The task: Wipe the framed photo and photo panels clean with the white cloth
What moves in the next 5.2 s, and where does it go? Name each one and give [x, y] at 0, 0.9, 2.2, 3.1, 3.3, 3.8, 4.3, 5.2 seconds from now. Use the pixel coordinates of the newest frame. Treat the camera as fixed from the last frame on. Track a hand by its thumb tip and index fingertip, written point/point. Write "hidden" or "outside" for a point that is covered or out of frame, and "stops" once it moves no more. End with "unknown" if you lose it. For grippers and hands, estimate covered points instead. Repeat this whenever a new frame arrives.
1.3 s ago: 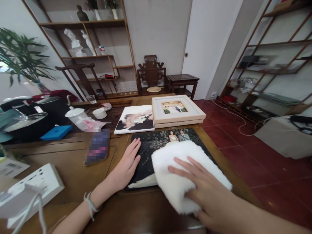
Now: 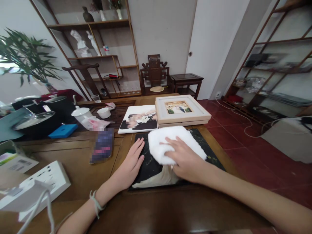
fluffy white cloth: [175, 145] [173, 156] [193, 150] [195, 136] [196, 138] [202, 151] [207, 160] [208, 176]
left hand: [143, 156]/[147, 142] [144, 155]/[148, 141] [150, 160]/[150, 146] [150, 159]/[149, 147] [148, 158]/[148, 145] [150, 160]/[152, 148] [149, 159]/[151, 148] [146, 157]/[150, 144]
right hand: [174, 165]/[161, 158] [168, 182]/[159, 175] [193, 167]/[182, 162] [190, 144]/[187, 145] [197, 154]/[189, 153] [215, 170]/[204, 170] [224, 185]/[213, 190] [222, 203]/[222, 214]

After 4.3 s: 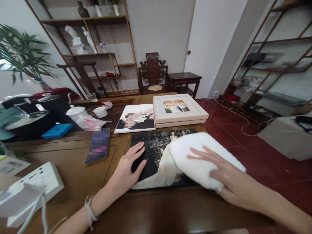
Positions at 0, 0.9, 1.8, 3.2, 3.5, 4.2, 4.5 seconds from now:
fluffy white cloth: [204, 159] [205, 176] [196, 180] [193, 144] [186, 139] [173, 137] [177, 164]
right hand: [221, 185]/[209, 190] [218, 203]/[218, 214] [210, 211]/[207, 218] [187, 160]/[184, 158] [181, 156]/[174, 153] [165, 151]/[159, 147] [171, 194]/[162, 186]

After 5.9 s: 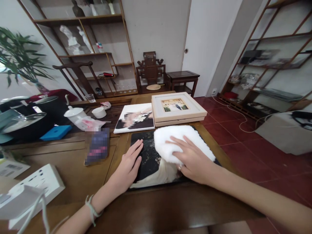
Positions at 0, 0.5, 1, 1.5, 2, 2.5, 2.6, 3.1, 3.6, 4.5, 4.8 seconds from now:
fluffy white cloth: [181, 144] [164, 180] [168, 136] [166, 133] [194, 128] [205, 165] [199, 150] [195, 139] [198, 157] [189, 160] [179, 132]
left hand: [141, 156]/[146, 144] [135, 150]/[141, 141] [146, 159]/[149, 150] [146, 159]/[149, 149] [146, 158]/[148, 148] [146, 158]/[149, 148] [146, 158]/[149, 148] [146, 158]/[149, 149] [144, 157]/[147, 145] [142, 156]/[146, 146] [140, 156]/[146, 146]
right hand: [181, 164]/[168, 158] [170, 221]/[157, 210] [158, 145]/[156, 142] [158, 143]/[155, 138] [188, 136]/[186, 135] [211, 191]/[206, 192] [200, 171]/[199, 172] [191, 155]/[188, 154] [202, 181]/[198, 182] [191, 185]/[178, 178] [171, 144]/[167, 141]

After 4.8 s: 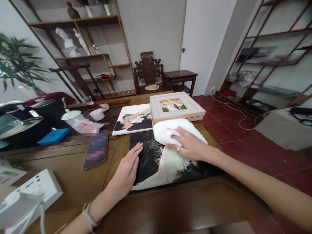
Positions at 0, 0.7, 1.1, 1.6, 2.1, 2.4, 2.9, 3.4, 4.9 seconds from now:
fluffy white cloth: [177, 133] [178, 150] [174, 144] [172, 151] [172, 154] [181, 178] [161, 168] [180, 145] [204, 169]
left hand: [139, 158]/[144, 148] [140, 159]/[145, 148] [139, 159]/[144, 147] [139, 159]/[146, 147] [139, 159]/[146, 147] [139, 158]/[145, 148] [131, 153]/[136, 141] [142, 159]/[147, 151] [145, 161]/[146, 148]
right hand: [169, 145]/[165, 142] [177, 170]/[166, 163] [170, 165]/[162, 160] [168, 172]/[159, 166] [167, 179]/[158, 173] [183, 216]/[172, 209] [161, 204]/[147, 195] [174, 157]/[172, 158] [216, 199]/[214, 202]

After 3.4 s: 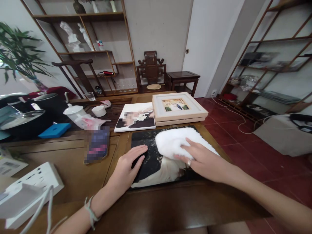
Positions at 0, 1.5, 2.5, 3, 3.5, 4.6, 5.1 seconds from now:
fluffy white cloth: [183, 144] [206, 169] [211, 176] [188, 130] [205, 171] [199, 153] [192, 142]
right hand: [177, 156]/[174, 156] [217, 198]/[215, 201] [223, 207]/[227, 215] [185, 142]/[182, 139] [213, 202]/[211, 206] [201, 176]/[206, 179] [187, 161]/[183, 158]

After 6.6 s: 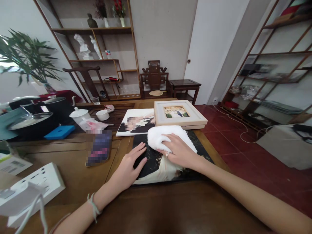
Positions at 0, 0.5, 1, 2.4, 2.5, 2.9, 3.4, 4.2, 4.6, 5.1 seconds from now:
fluffy white cloth: [170, 140] [179, 179] [170, 145] [184, 175] [193, 160] [193, 141] [199, 160] [210, 176] [189, 135] [203, 182]
right hand: [159, 150]/[158, 147] [175, 216]/[167, 205] [160, 160]/[154, 155] [185, 208]/[170, 194] [191, 181]/[185, 179] [190, 156]/[186, 157] [202, 182]/[201, 184] [221, 209]/[222, 212] [183, 144]/[180, 141] [206, 216]/[197, 211]

